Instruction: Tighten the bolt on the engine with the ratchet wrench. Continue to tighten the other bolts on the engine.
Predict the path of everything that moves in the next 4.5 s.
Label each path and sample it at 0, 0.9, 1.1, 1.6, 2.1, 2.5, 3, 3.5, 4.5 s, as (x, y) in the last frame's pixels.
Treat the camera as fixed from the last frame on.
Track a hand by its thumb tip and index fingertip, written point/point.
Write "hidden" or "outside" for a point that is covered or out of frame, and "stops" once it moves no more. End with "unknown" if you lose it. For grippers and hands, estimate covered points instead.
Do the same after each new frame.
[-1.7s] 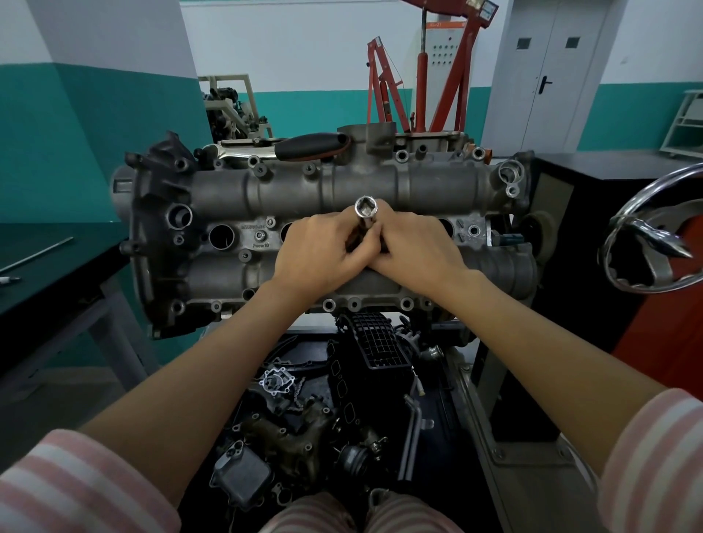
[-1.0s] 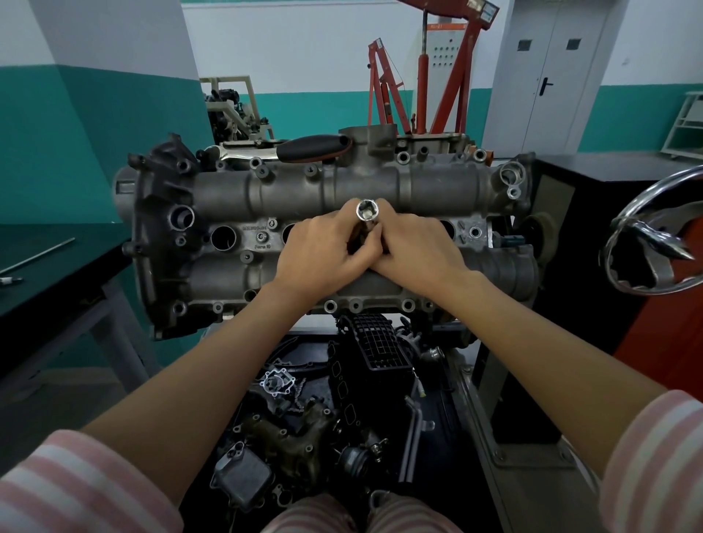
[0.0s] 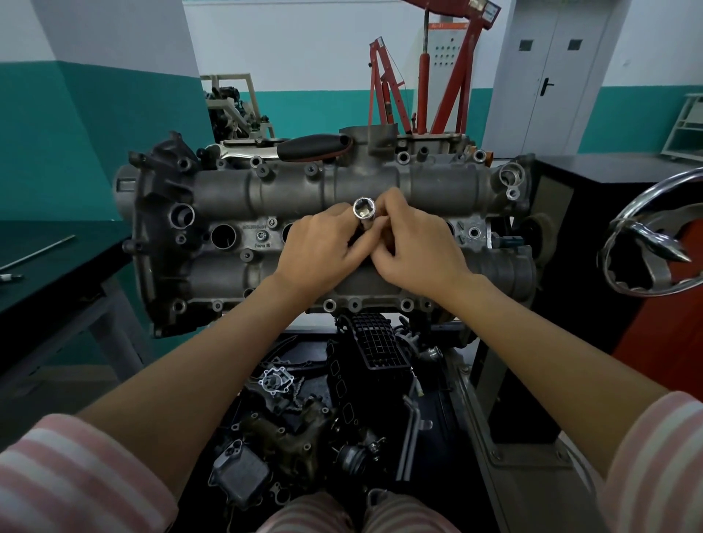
chrome spark plug socket with extension bar: (365, 214) (371, 225) (371, 226) hidden hidden hidden (403, 222) (390, 262) (394, 333)
left hand: (383, 216)/(355, 235) (382, 210)/(349, 229) (377, 215)/(351, 226) (372, 202)/(361, 193) (394, 204)/(346, 221) (380, 182)/(363, 236) (422, 210)/(392, 249) (322, 242)/(347, 278) (349, 174)/(371, 188)
right hand: (384, 225)/(382, 215) (394, 219)/(377, 236) (395, 227)/(376, 236) (382, 238)/(375, 243) (391, 233)/(370, 236) (370, 221)/(339, 240) unknown

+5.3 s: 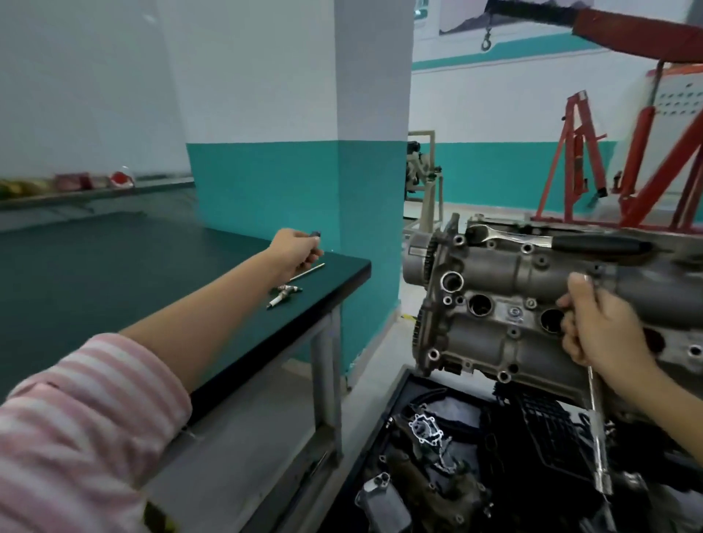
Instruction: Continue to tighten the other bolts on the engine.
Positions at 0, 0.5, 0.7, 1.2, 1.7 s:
chrome spark plug socket with extension bar: (594, 390) (426, 318) (372, 314) (304, 352) (294, 354)
spark plug: (314, 236) (284, 275) (271, 281) stops
left hand: (316, 241)/(320, 247) (286, 285)/(288, 286) (268, 293)/(271, 287) (269, 290)/(269, 285) (270, 293)/(269, 278)
right hand: (576, 268)/(562, 304) (369, 232)/(382, 260) (314, 241)/(332, 261) (297, 304)/(293, 302) (287, 303)/(283, 302)

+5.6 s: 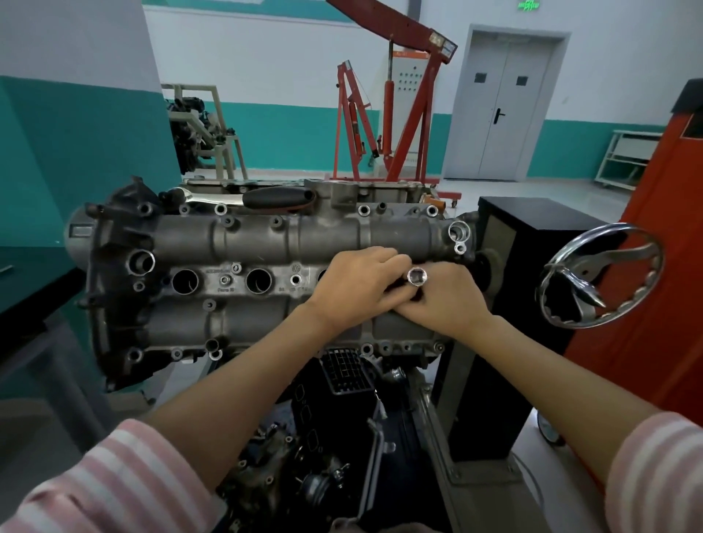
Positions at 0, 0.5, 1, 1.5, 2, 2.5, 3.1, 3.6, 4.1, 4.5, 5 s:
left hand: (415, 272)/(387, 279) (414, 271)/(394, 273) (421, 281)/(390, 280) (425, 282)/(386, 288) (417, 274)/(391, 283) stops
right hand: (382, 295)/(395, 289) (385, 288)/(393, 276) (399, 285)/(404, 293) (394, 284)/(417, 301) (391, 282)/(405, 291) (395, 283)/(406, 275) (393, 282)/(405, 273) (392, 281)/(403, 291) (385, 285)/(402, 279) (396, 282)/(403, 287) (392, 282)/(401, 290)

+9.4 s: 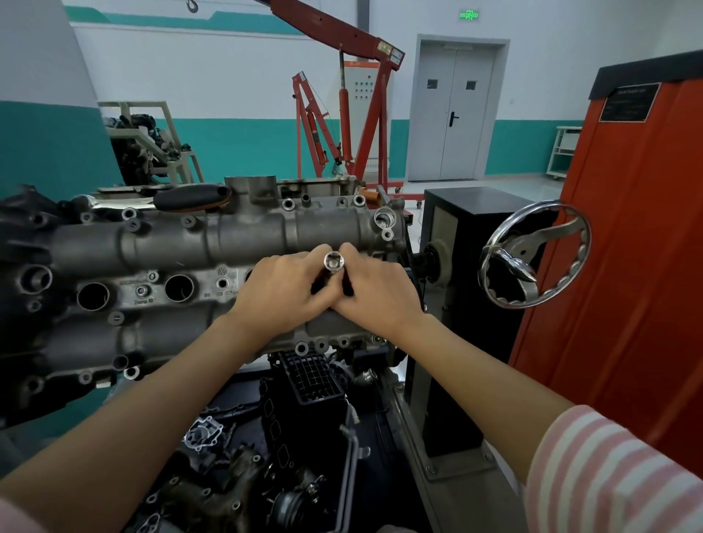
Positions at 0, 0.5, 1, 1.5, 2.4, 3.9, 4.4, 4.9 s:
right hand: (324, 278)/(345, 271) (322, 275)/(337, 263) (323, 274)/(336, 274) stops

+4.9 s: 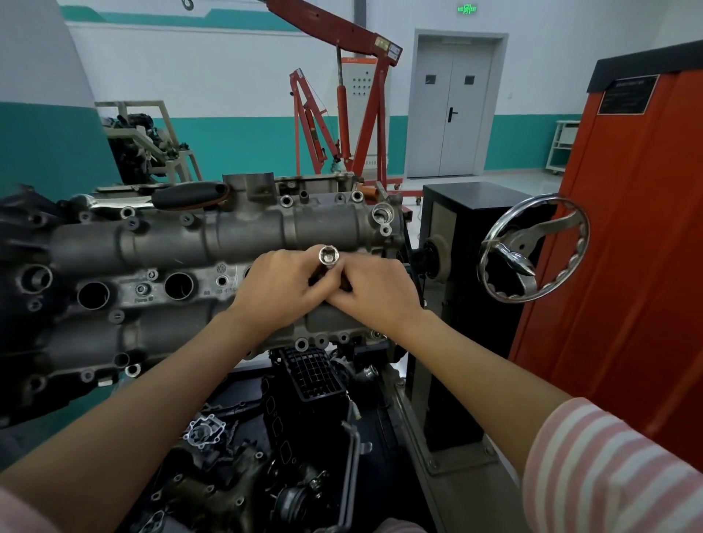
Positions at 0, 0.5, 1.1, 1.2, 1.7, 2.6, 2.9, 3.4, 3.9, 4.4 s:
left hand: (341, 263)/(320, 282) (340, 263)/(323, 267) (341, 264)/(321, 268) (342, 263)/(324, 273) (341, 260)/(321, 264) (345, 263)/(320, 287) (343, 260)/(318, 268) (346, 261)/(320, 273) (345, 262)/(313, 284) (345, 263)/(316, 280)
right hand: (317, 276)/(334, 272) (325, 269)/(340, 261) (323, 271)/(342, 260) (320, 275)/(342, 265) (323, 270)/(336, 256) (316, 271)/(326, 272) (321, 271)/(335, 262) (324, 269)/(336, 272) (327, 274)/(337, 285) (321, 274)/(335, 276)

